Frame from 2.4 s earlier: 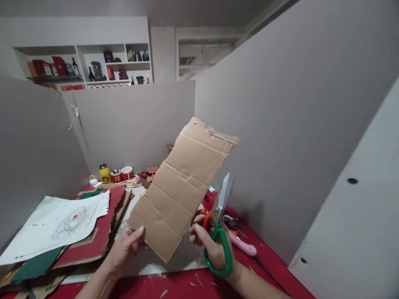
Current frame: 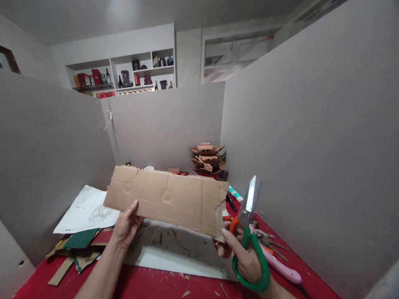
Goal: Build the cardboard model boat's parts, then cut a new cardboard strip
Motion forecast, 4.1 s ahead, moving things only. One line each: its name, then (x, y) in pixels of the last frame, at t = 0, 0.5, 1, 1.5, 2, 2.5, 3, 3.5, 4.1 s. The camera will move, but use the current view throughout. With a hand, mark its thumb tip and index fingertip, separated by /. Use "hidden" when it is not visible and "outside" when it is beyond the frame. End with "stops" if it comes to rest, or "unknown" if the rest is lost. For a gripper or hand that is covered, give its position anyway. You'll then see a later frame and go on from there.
brown cardboard strip: (168, 199) (150, 236) (165, 244) (165, 243) (171, 250) (172, 256) (178, 246) (179, 240) (179, 248)
green and orange scissors: (243, 224) (223, 220) (214, 223) (215, 227) (212, 230) (211, 229) (205, 229) (204, 231) (210, 224)
left hand: (139, 202)/(138, 195) (140, 202)/(141, 196) (160, 213)/(159, 205) (156, 214)/(152, 200) (162, 224)/(157, 209) (163, 227)/(159, 213) (167, 229)/(163, 215) (167, 222)/(166, 215) (168, 225)/(167, 220)
right hand: (222, 227)/(218, 239) (216, 223)/(216, 230) (215, 230)/(214, 227) (222, 236)/(223, 236) (220, 240)/(220, 236) (220, 240)/(220, 235) (215, 242)/(209, 229) (218, 246)/(210, 225) (219, 236)/(217, 218)

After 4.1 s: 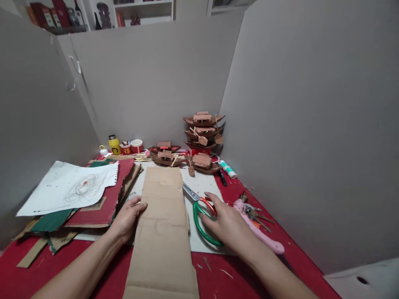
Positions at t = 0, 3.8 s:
left hand: (150, 204)/(150, 198) (139, 208)/(137, 195)

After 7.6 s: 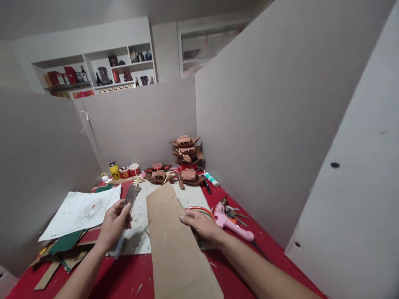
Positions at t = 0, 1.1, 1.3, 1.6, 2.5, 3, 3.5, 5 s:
brown cardboard strip: (173, 241) (160, 248) (160, 248) (160, 248) (160, 248) (160, 248) (160, 248) (163, 241)
green and orange scissors: (193, 211) (185, 210) (185, 210) (185, 210) (189, 205) (195, 207) (197, 207) (199, 206)
metal ruler: (127, 212) (147, 221) (146, 221) (145, 220) (140, 215) (139, 213) (142, 215) (149, 221)
left hand: (132, 204)/(131, 207) (150, 226)/(145, 218) (149, 225)/(144, 217) (148, 226)/(143, 216) (148, 221)/(144, 216) (146, 220)/(142, 216) (147, 224)/(145, 218) (149, 226)/(149, 220)
right hand: (178, 216)/(176, 220) (195, 219)/(190, 214) (194, 218)/(191, 215) (193, 221)/(192, 216) (194, 217)/(196, 214) (204, 218)/(205, 216) (204, 221)/(206, 219) (186, 290)/(170, 268)

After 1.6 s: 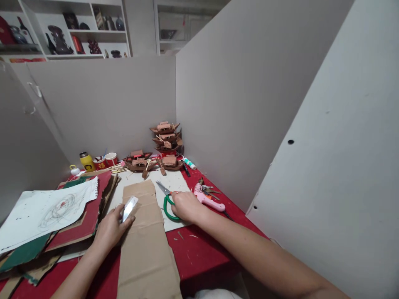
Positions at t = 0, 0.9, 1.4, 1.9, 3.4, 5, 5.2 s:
brown cardboard strip: (144, 235) (144, 235) (144, 235) (144, 235) (149, 228) hidden hidden
green and orange scissors: (168, 194) (171, 190) (177, 190) (178, 190) stops
metal ruler: (128, 211) (122, 206) (120, 205) (124, 207) (131, 211) (126, 209) (124, 206)
right hand: (176, 203)/(174, 199) (177, 200)/(178, 196) (185, 199)/(186, 198) (186, 201)/(187, 200) (173, 266)/(158, 251) unknown

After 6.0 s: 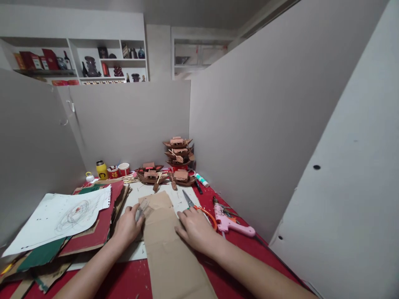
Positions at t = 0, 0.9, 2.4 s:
brown cardboard strip: (167, 245) (160, 252) (166, 248)
metal ruler: (140, 213) (145, 221) (164, 224)
left hand: (142, 215)/(139, 205) (145, 224)/(144, 220) (160, 233)/(162, 220)
right hand: (177, 228)/(180, 222) (172, 237)/(175, 233) (170, 223)/(167, 221)

